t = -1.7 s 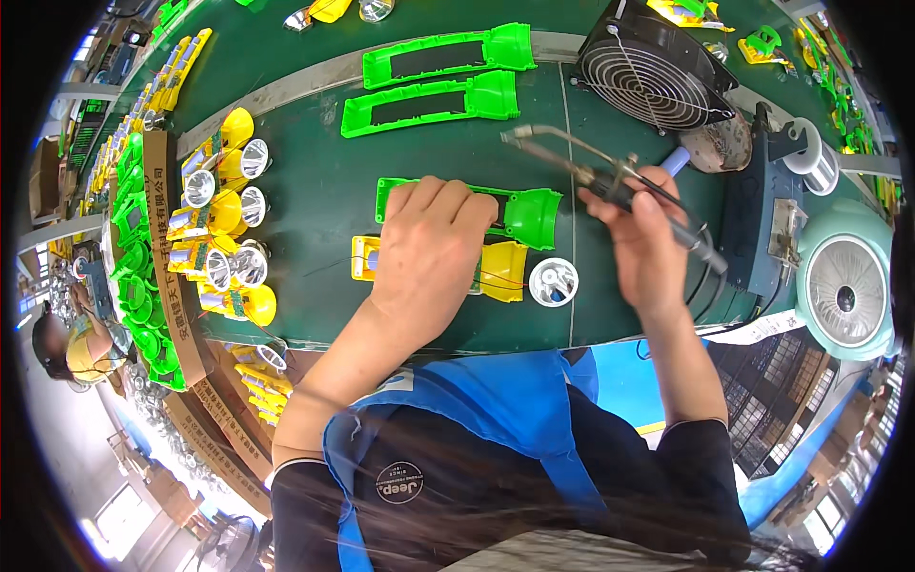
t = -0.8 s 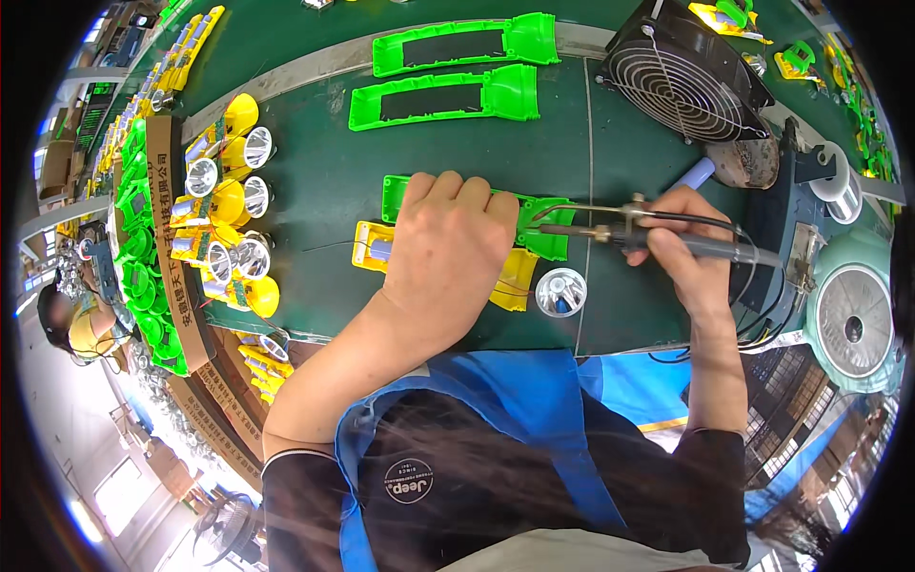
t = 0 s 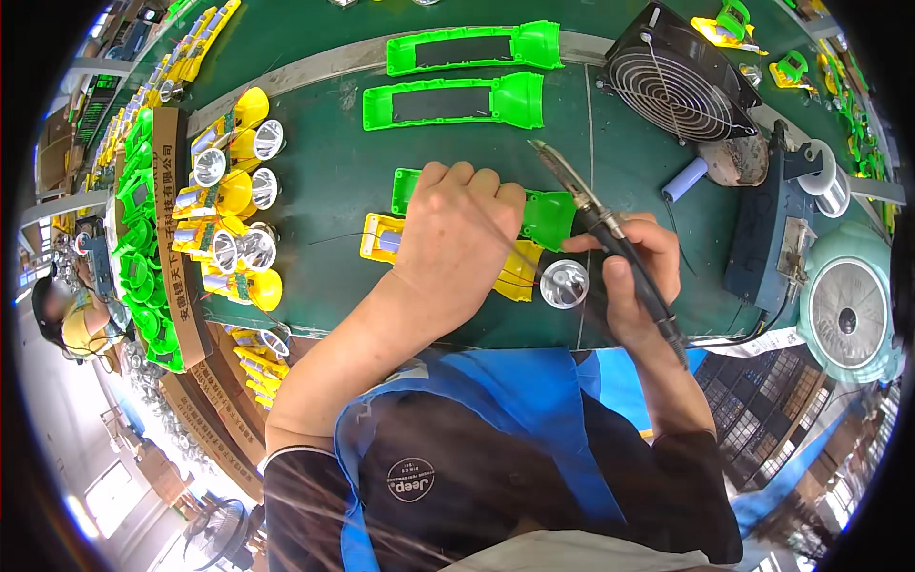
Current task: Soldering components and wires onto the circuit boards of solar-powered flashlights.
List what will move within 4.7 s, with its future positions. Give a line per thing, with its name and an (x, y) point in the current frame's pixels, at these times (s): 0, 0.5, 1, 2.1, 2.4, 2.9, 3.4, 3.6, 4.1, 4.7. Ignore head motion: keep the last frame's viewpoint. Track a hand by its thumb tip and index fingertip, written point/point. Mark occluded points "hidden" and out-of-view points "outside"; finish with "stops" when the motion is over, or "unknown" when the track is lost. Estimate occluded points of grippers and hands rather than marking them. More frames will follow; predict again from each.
soldering iron with solder feed tube: (615, 243) (640, 231) (650, 216) (618, 268) (612, 275) (630, 270) (629, 175) (595, 150) (622, 221) (599, 220)
green solar panel flashlight cover: (486, 206) (488, 202) (488, 202) (488, 202) (488, 202) (488, 202) (491, 205) (471, 230) outside outside
yellow flashlight body with circuit board and reflector: (452, 256) (452, 256) (452, 256) (484, 267) (485, 267) (485, 267) (463, 264) (471, 267) outside outside
green solar panel flashlight cover: (453, 103) (453, 103) (453, 103) (453, 103) (453, 103) (453, 103) (453, 103) (456, 103) (510, 179) (502, 186)
left hand: (498, 215)/(495, 217) (445, 207)/(439, 189) (354, 280)/(375, 269) (461, 272)/(462, 272) (463, 272)/(464, 271) (463, 272)/(465, 271) (454, 204)/(456, 178) (432, 260)/(426, 221) (334, 36)/(296, 4) outside
right hand: (602, 262)/(618, 226) (645, 242)/(647, 217) (673, 232)/(665, 204) (611, 258)/(608, 247) (603, 267)/(606, 255) (628, 265)/(623, 249) (607, 194)/(629, 149) (563, 161)/(583, 123) (592, 221)/(614, 194) (570, 235)/(596, 202)

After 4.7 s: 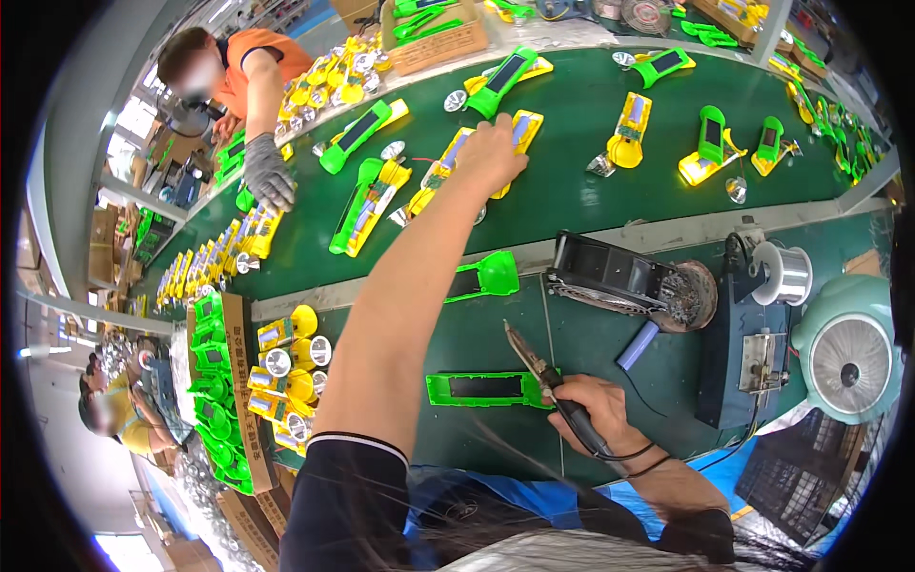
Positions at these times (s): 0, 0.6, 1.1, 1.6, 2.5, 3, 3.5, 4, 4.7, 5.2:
soldering iron with solder feed tube: (563, 402) (528, 365) (622, 476) (584, 427) (578, 426) (572, 398) (555, 367) (568, 407) (561, 387) (557, 385)
green solar panel flashlight cover: (490, 388) (466, 360) (466, 356) (466, 356) (466, 356) (466, 356) (460, 358) (508, 380) stops
yellow flashlight body with circuit board and reflector: (513, 149) (425, 434) (460, 414) (464, 412) (466, 410) (467, 408) (451, 435) stops
left hand: (524, 160)/(510, 129) (436, 463)/(403, 397) (466, 400)/(473, 384) (465, 420)/(462, 417) (463, 414)/(461, 412) (464, 415)/(460, 414) (477, 413)/(473, 404) (443, 398)/(445, 394) (442, 397)/(447, 390) (443, 398)/(450, 388)
right hand: (545, 414)/(556, 392) (511, 373)/(513, 350) (610, 484)/(630, 472) (575, 425)/(581, 412) (574, 425)/(582, 412) (564, 410)/(577, 383) (544, 377)/(553, 347) (552, 415)/(557, 395) (544, 379)/(553, 371) (543, 380)/(550, 371)

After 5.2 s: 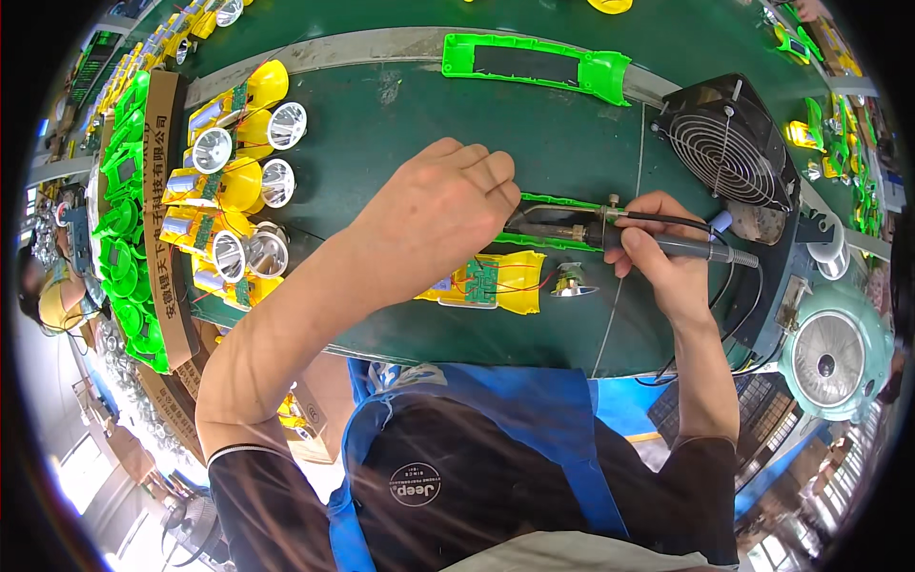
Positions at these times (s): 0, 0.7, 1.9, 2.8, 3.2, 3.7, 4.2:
soldering iron with solder feed tube: (632, 240) (678, 254) (640, 215) (662, 259) (683, 277) (658, 282) (676, 276)
green solar panel flashlight cover: (550, 222) (550, 222) (531, 232) (513, 235) (516, 235) (516, 237) (525, 232)
left hand: (471, 220)/(492, 206) (468, 211)/(487, 202) (543, 282)/(552, 280) (525, 246)/(528, 249) (528, 245)/(526, 247) (529, 243)/(527, 245) (451, 278)/(482, 258)
right hand: (621, 228)/(621, 219) (690, 253)/(675, 235) (651, 213)/(636, 189) (654, 254)/(650, 243) (686, 272)/(680, 257) (652, 290)/(656, 260) (687, 282)/(683, 259)

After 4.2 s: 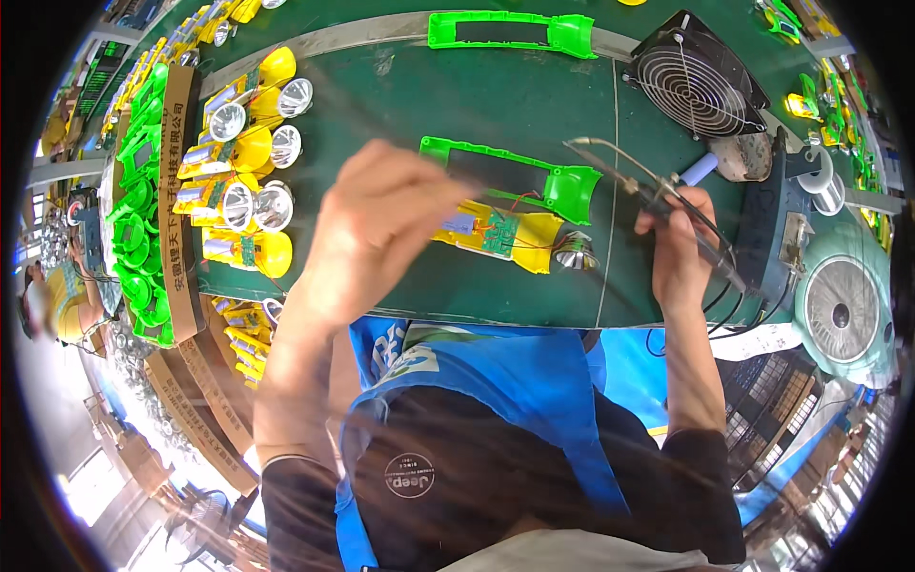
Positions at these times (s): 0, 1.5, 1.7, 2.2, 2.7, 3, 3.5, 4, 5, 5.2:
soldering iron with solder feed tube: (665, 212) (633, 234) (657, 201) (616, 105) (565, 98) (627, 213) (614, 234) (620, 209) (702, 264) (659, 236)
green solar panel flashlight cover: (510, 176) (510, 176) (510, 176) (503, 176) (405, 161) outside outside stops
yellow flashlight body with circuit board and reflector: (486, 230) (495, 230) (493, 234) (464, 223) (430, 190) outside outside stops
green solar panel flashlight cover: (510, 31) (510, 31) (510, 31) (510, 31) (500, 66) (574, 181) (581, 193) (580, 172) (519, 107) (519, 107)
yellow flashlight body with circuit board and reflector: hidden outside outside outside outside outside (652, 5) outside (497, 173) (489, 176)
left hand: (439, 211)/(466, 187) (477, 233)/(481, 227) (478, 238)/(481, 232) (466, 174)/(470, 145) (360, 229)/(330, 182) outside (669, 10)/outside outside (490, 209)/(502, 198) (502, 205)/(506, 194)
right hand: (676, 213)/(670, 196) (636, 225)/(632, 213) (664, 202)/(657, 182) (590, 99)/(598, 76) (525, 86)/(532, 61) (597, 212)/(614, 181) (598, 254)/(612, 214) (593, 223)/(613, 185) (736, 282)/(730, 264) (666, 230)/(658, 218)

